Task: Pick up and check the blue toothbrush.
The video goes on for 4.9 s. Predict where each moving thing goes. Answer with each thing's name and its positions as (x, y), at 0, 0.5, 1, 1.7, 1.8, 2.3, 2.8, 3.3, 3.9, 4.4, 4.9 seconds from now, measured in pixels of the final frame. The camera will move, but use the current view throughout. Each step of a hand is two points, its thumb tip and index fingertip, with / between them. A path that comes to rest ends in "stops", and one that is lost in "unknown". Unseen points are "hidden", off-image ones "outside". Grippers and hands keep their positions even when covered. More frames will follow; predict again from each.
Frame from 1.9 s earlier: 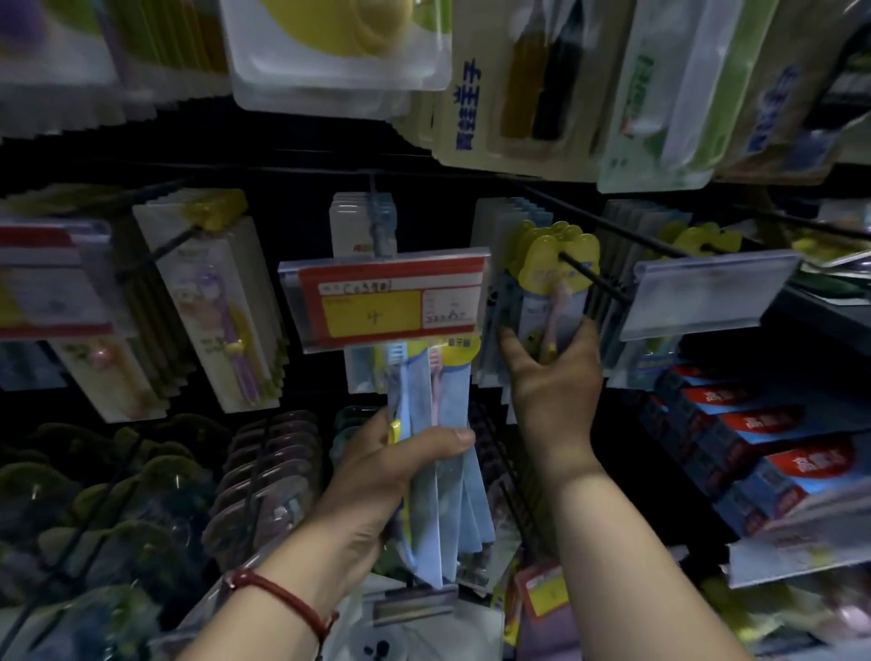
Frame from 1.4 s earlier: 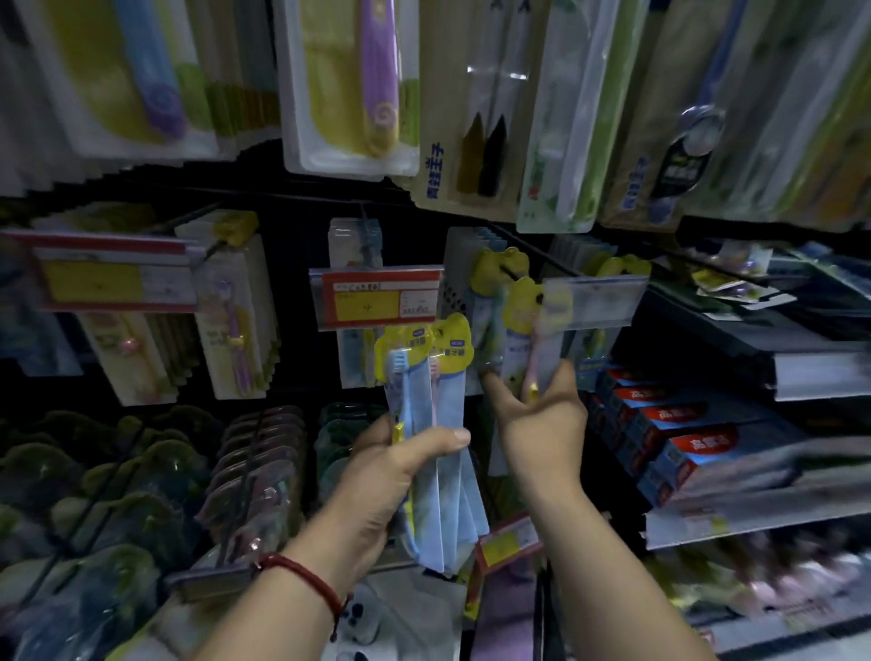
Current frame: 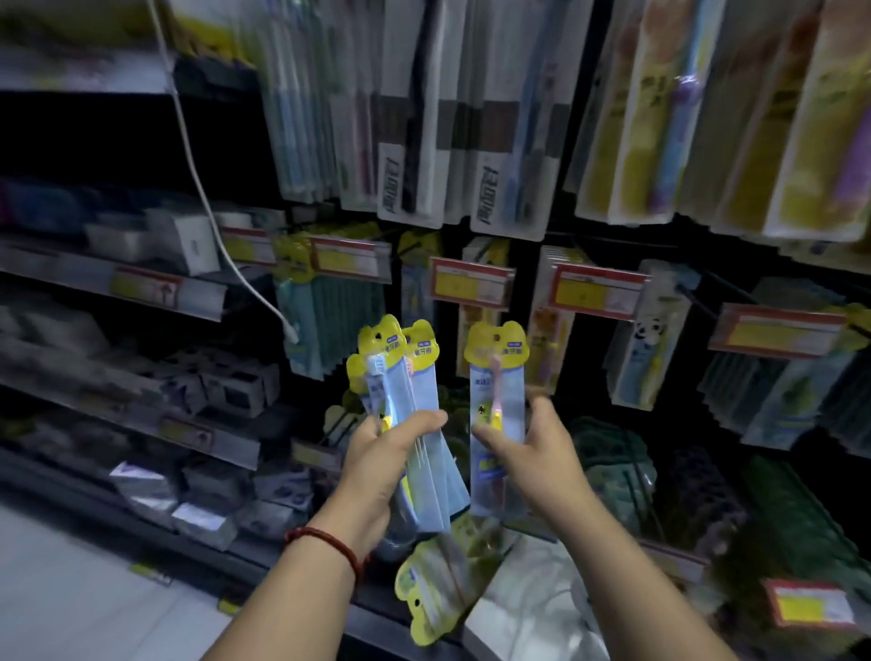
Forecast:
pink toothbrush pack with yellow top: (497, 409) (383, 333) (363, 332) (358, 330) (365, 320) (350, 330) (350, 331) (361, 330) (394, 308) (406, 300) (383, 279)
bunch of blue toothbrush packs: (407, 425) (350, 409) (332, 406) (317, 404) (315, 402) (306, 400) (311, 401) (310, 400) (330, 388) (337, 393) (334, 405)
left hand: (450, 417)/(431, 409) (382, 403)/(375, 388) (364, 401)/(358, 384) (349, 393)/(344, 383) (348, 393)/(343, 383) (339, 390)/(334, 381) (349, 391)/(343, 379) (344, 390)/(337, 380) (365, 384)/(355, 377) (367, 392)/(362, 383) (365, 401)/(362, 390)
right hand: (475, 428)/(498, 406) (383, 366)/(391, 326) (366, 354)/(383, 310) (363, 345)/(379, 310) (367, 337)/(386, 305) (359, 350)/(382, 311) (357, 345)/(383, 302) (363, 347)/(390, 316) (391, 319)/(413, 315) (406, 294)/(436, 298) (365, 381)/(356, 403)

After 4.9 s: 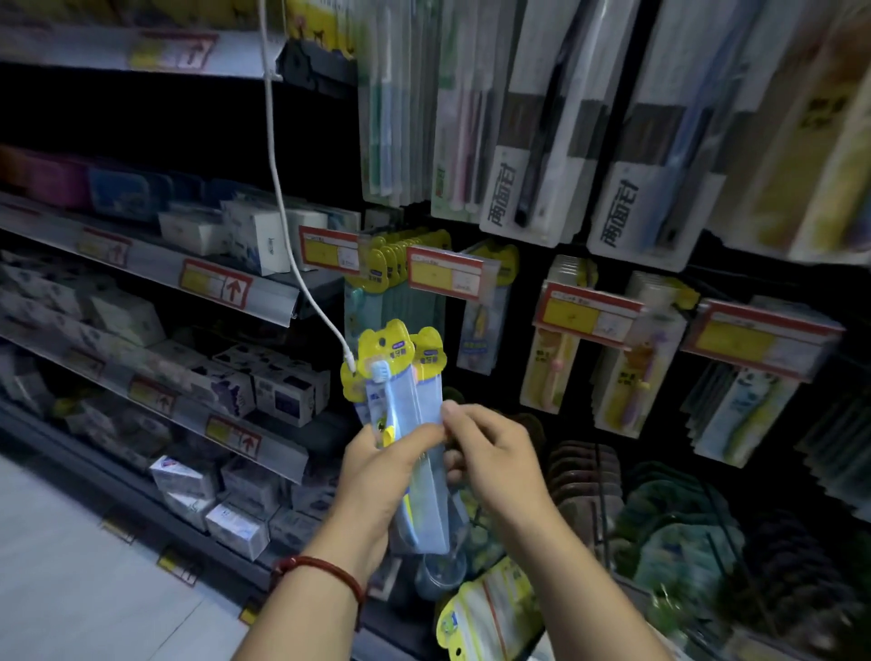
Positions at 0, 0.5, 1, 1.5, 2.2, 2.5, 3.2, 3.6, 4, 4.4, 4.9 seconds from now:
bunch of blue toothbrush packs: (407, 433) (412, 433) (391, 431) (382, 430) (373, 424) (371, 424) (369, 420) (391, 410) (397, 437) (429, 443) (414, 456)
pink toothbrush pack with yellow top: (431, 409) (476, 413) (493, 383) (457, 370) (439, 364) (429, 370) (441, 358) (463, 340) (494, 306) stops
blue toothbrush pack with yellow top: hidden hidden hidden hidden hidden hidden hidden hidden hidden (440, 436) (507, 400)
left hand: (443, 434)/(438, 419) (471, 437)/(457, 428) (446, 431)/(416, 418) (430, 429)/(406, 415) (425, 424)/(399, 409) (417, 420)/(395, 407) (424, 416)/(398, 404) (437, 414)/(414, 402) (446, 445)/(418, 434) (451, 488)/(451, 463) (470, 434)/(434, 468)
right hand: (443, 410)/(432, 434) (479, 399)/(464, 419) (514, 368)/(501, 382) (478, 362)/(467, 375) (474, 353)/(461, 364) (465, 361)/(453, 373) (477, 352)/(465, 361) (495, 310)/(490, 320) (468, 363)/(460, 371) (448, 472)/(445, 467) (525, 387)/(516, 369)

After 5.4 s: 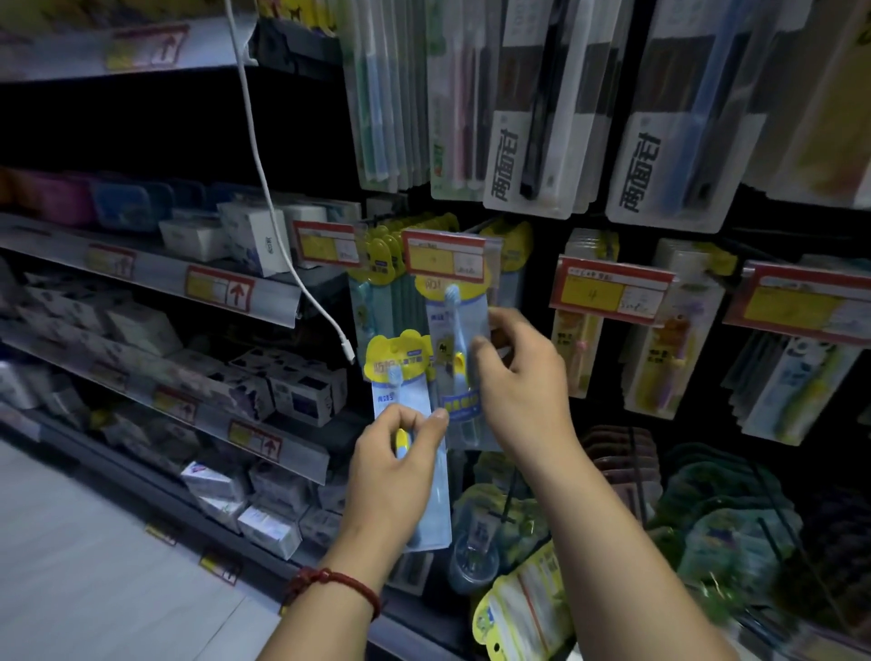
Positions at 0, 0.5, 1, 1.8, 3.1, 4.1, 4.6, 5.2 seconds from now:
bunch of blue toothbrush packs: (407, 436) (389, 428) (382, 429) (388, 433) (417, 433) (406, 385) (397, 408) (414, 409)
blue toothbrush pack with yellow top: (461, 354) (461, 354) (460, 364) (456, 359) (499, 303) (499, 303) (499, 303) hidden
blue toothbrush pack with yellow top: hidden hidden hidden hidden hidden (450, 398) (463, 375) (492, 332)
left hand: (438, 409)/(420, 448) (416, 402)/(400, 438) (411, 404)/(393, 441) (421, 411)/(407, 452) (453, 416)/(441, 449) (402, 414)/(410, 388) (378, 433)/(390, 395) (396, 433)/(409, 402)
right hand: (482, 334)/(466, 317) (485, 333)/(476, 317) (480, 347)/(472, 333) (476, 338)/(471, 322) (467, 381)/(464, 393) (447, 434)/(464, 422) (464, 410)/(484, 393) (492, 348)/(509, 336)

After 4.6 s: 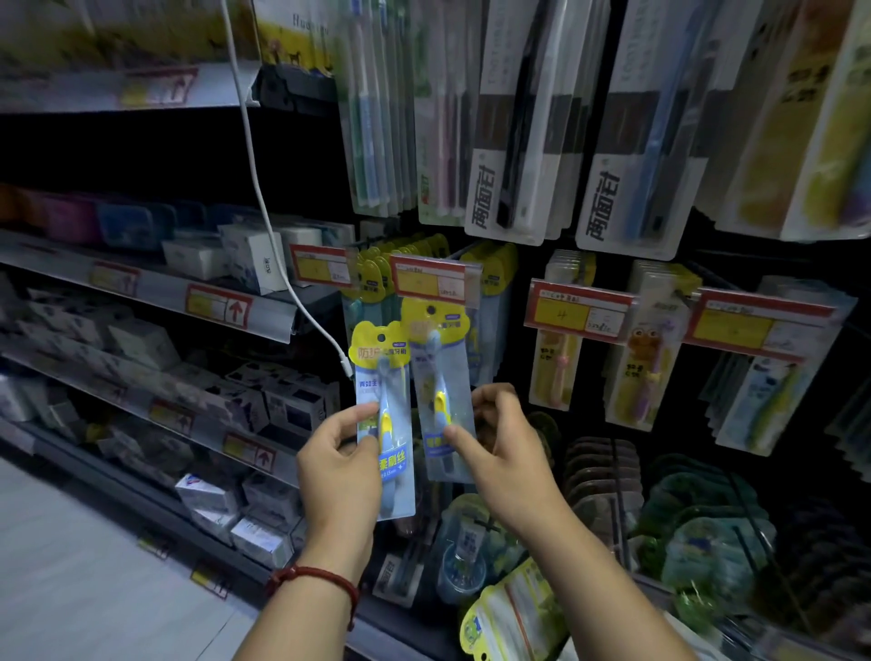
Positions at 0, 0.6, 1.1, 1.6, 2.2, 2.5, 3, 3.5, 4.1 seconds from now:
bunch of blue toothbrush packs: (385, 420) (401, 421) (417, 400) (428, 401) (433, 376) (439, 378) (432, 386) (435, 377) (443, 376)
blue toothbrush pack with yellow top: (442, 388) (473, 348) (475, 338) (480, 325) stops
left hand: (368, 443)/(379, 407) (384, 444)/(397, 414) (401, 421)/(409, 396) (414, 421)/(402, 398) (410, 399)/(407, 370) (414, 405)/(413, 375) (406, 411)/(406, 384) (416, 401)/(410, 370) (423, 407)/(416, 376)
right hand: (448, 421)/(466, 405) (476, 363)/(493, 352) (469, 361)/(494, 353) (432, 447)/(438, 425) (432, 416)/(439, 394) (436, 419)/(443, 396) (426, 428)/(428, 404) (429, 412)/(433, 393) (437, 408)/(439, 387)

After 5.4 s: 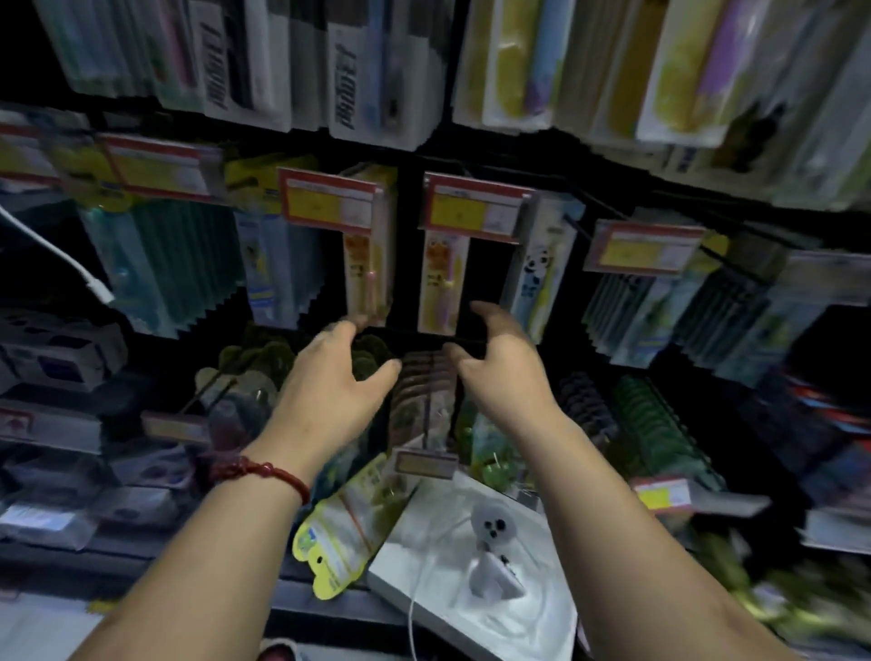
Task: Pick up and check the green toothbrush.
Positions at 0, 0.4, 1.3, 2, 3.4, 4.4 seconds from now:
green toothbrush packs with yellow tops: (663, 307) (663, 307) (674, 292) (707, 321) (770, 357) (799, 368)
left hand: (398, 358)/(369, 315) (492, 354)/(460, 316) (639, 343)/(602, 302) (680, 407)/(659, 354) (729, 448)/(719, 376) (760, 476)/(726, 413)
right hand: (448, 338)/(474, 297) (526, 337)/(555, 317) (669, 316)/(693, 300) (691, 341)/(697, 329) (737, 383)/(719, 367) (797, 394)/(766, 376)

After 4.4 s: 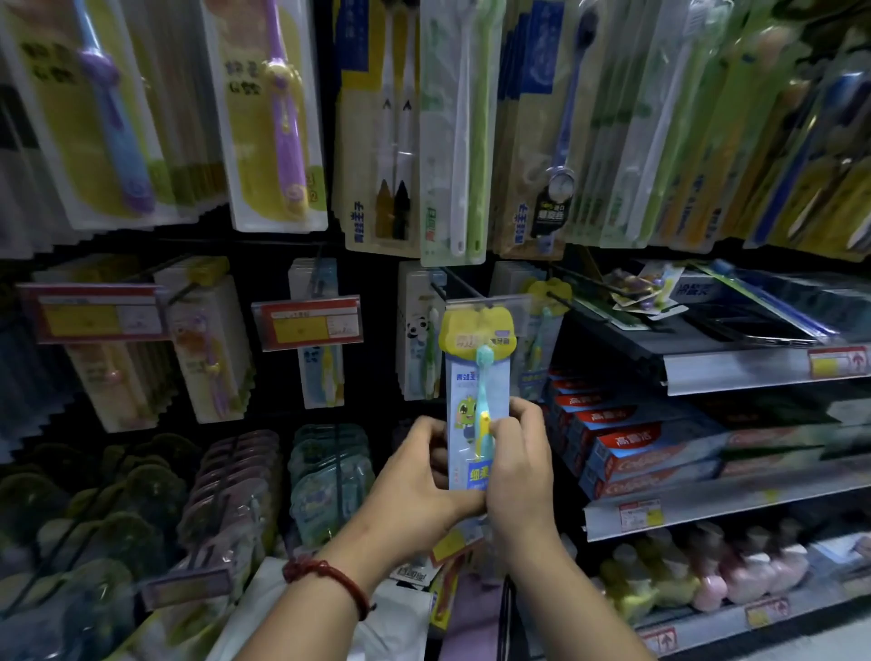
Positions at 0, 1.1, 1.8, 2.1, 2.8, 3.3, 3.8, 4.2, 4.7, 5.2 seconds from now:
green toothbrush packs with yellow tops: (478, 402) (525, 379) (484, 363) (493, 364) (495, 387) (477, 380) (476, 376) (503, 408) (483, 445) (320, 459)
green toothbrush packs with yellow tops: (539, 341) (539, 341) (540, 328) (545, 329) (540, 343) (546, 327) (551, 333) (583, 369) (587, 430) (405, 480)
left hand: (493, 504)/(465, 448) (551, 454)/(520, 409) (504, 420)/(484, 391) (513, 422)/(497, 394) (525, 449)/(499, 405) (500, 444)/(484, 399) (508, 437)/(488, 403) (531, 469)/(509, 441) (520, 512)/(485, 470) (369, 554)/(363, 502)
right hand: (495, 422)/(482, 407) (529, 396)/(530, 388) (498, 331)/(552, 334) (512, 336)/(538, 337) (515, 347)/(532, 350) (511, 313)/(556, 327) (516, 323)/(551, 335) (550, 355)/(584, 365) (548, 388)/(582, 402) (357, 421)/(390, 438)

